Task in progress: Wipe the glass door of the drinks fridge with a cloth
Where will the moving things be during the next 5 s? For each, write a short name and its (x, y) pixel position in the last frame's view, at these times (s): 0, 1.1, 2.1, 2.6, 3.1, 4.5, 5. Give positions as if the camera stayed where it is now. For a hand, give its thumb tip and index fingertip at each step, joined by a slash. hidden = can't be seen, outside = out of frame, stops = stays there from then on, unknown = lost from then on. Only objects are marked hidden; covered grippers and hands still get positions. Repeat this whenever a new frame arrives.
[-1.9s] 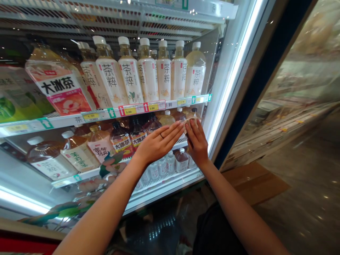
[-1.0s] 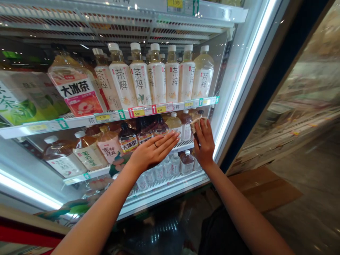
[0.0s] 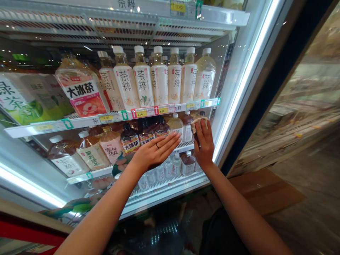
small beige cloth: (199, 125) (180, 129) (180, 130) (178, 131) (172, 134) (163, 136) (163, 138)
left hand: (168, 149)/(180, 142) (158, 151)/(169, 143) (150, 155)/(161, 146) (145, 157)/(156, 147) (141, 160)/(152, 150) (141, 159)/(153, 149) (134, 160)/(145, 150)
right hand: (198, 137)/(197, 125) (183, 141)/(179, 132) (181, 142)/(177, 132) (181, 142)/(175, 133) (175, 144)/(168, 136) (168, 145)/(159, 139) (166, 148)/(157, 139)

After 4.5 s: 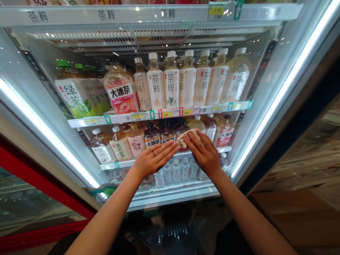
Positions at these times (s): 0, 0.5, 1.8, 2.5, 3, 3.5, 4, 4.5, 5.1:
small beige cloth: (188, 137) (187, 138) (180, 138) (166, 138) (163, 142) (160, 141) (157, 143) (153, 147) (142, 144)
left hand: (166, 156)/(177, 148) (160, 156)/(171, 149) (139, 158)/(148, 151) (136, 157)/(147, 150) (138, 157)/(147, 149) (138, 158)/(146, 151) (115, 171)/(117, 161) (117, 169)/(115, 158) (114, 170)/(112, 158)
right hand: (191, 146)/(185, 139) (189, 149)/(184, 139) (184, 150)/(174, 139) (172, 151)/(161, 141) (169, 155)/(158, 144) (166, 154)/(154, 143) (163, 155)/(148, 144) (159, 159)/(145, 148) (150, 157)/(134, 146)

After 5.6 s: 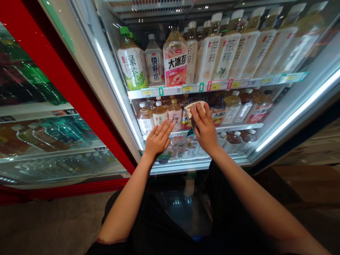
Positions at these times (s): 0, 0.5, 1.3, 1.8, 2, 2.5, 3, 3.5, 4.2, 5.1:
small beige cloth: (194, 109) (197, 106) (187, 115) (180, 117) (176, 112) (170, 113) (165, 116) (162, 117) (147, 116) (147, 120)
left hand: (167, 136)/(174, 123) (168, 136)/(174, 124) (161, 135)/(167, 123) (157, 135)/(162, 123) unknown
right hand: (197, 124)/(193, 109) (198, 121)/(196, 105) (191, 128)/(185, 115) (186, 129)/(179, 117) (182, 125)/(175, 112) (176, 127)/(167, 113) (172, 128)/(161, 115) (171, 129)/(159, 116) (157, 129)/(142, 116) (155, 131)/(140, 118)

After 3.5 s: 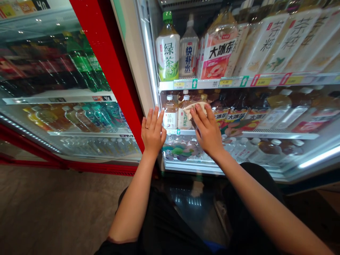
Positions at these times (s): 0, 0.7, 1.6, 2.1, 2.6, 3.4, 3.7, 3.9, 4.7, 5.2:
small beige cloth: (194, 111) (178, 108) (177, 112) (171, 113) (168, 113) (160, 110) (164, 108) (155, 107) (153, 113) (150, 113)
left hand: (158, 126)/(162, 110) (156, 127)/(158, 111) (153, 127)/(155, 110) (153, 125)/(154, 109) (150, 125)/(151, 109) (146, 125)/(146, 108) (144, 124)/(143, 107) stops
right hand: (200, 125)/(193, 109) (185, 123)/(175, 107) (183, 125)/(171, 110) (177, 125)/(165, 110) (175, 124)/(161, 111) (168, 120)/(150, 106) (172, 120)/(155, 105) (165, 118)/(147, 104) (161, 122)/(145, 109) (157, 122)/(141, 108)

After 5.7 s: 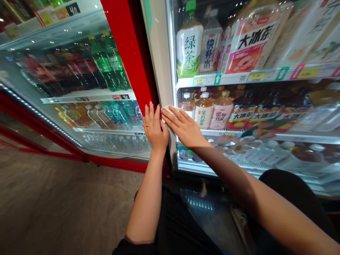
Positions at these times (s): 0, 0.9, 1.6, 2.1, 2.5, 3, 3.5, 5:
small beige cloth: (169, 115) (170, 114) (172, 117) (172, 117) (172, 115) (173, 114) (176, 114) (194, 113)
left hand: (159, 122)/(159, 106) (159, 122)/(160, 106) (160, 122)/(160, 106) (159, 122)/(160, 106) (160, 123)/(162, 108) (161, 123)/(163, 108) (162, 123)/(165, 108) (172, 125)/(179, 109)
right hand: (173, 125)/(161, 111) (172, 125)/(161, 109) (179, 126)/(168, 114) (179, 126)/(167, 113) (179, 125)/(167, 112) (179, 125)/(170, 111) (185, 124)/(174, 112) (202, 127)/(193, 114)

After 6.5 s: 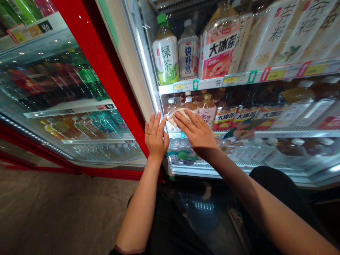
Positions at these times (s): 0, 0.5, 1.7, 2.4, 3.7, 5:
small beige cloth: (177, 118) (178, 118) (178, 118) (182, 122) (185, 118) (188, 118)
right hand: (187, 130)/(175, 117) (189, 130)/(178, 118) (189, 131)/(176, 120) (192, 134)/(179, 122) (198, 132)/(184, 118) (199, 133)/(188, 118)

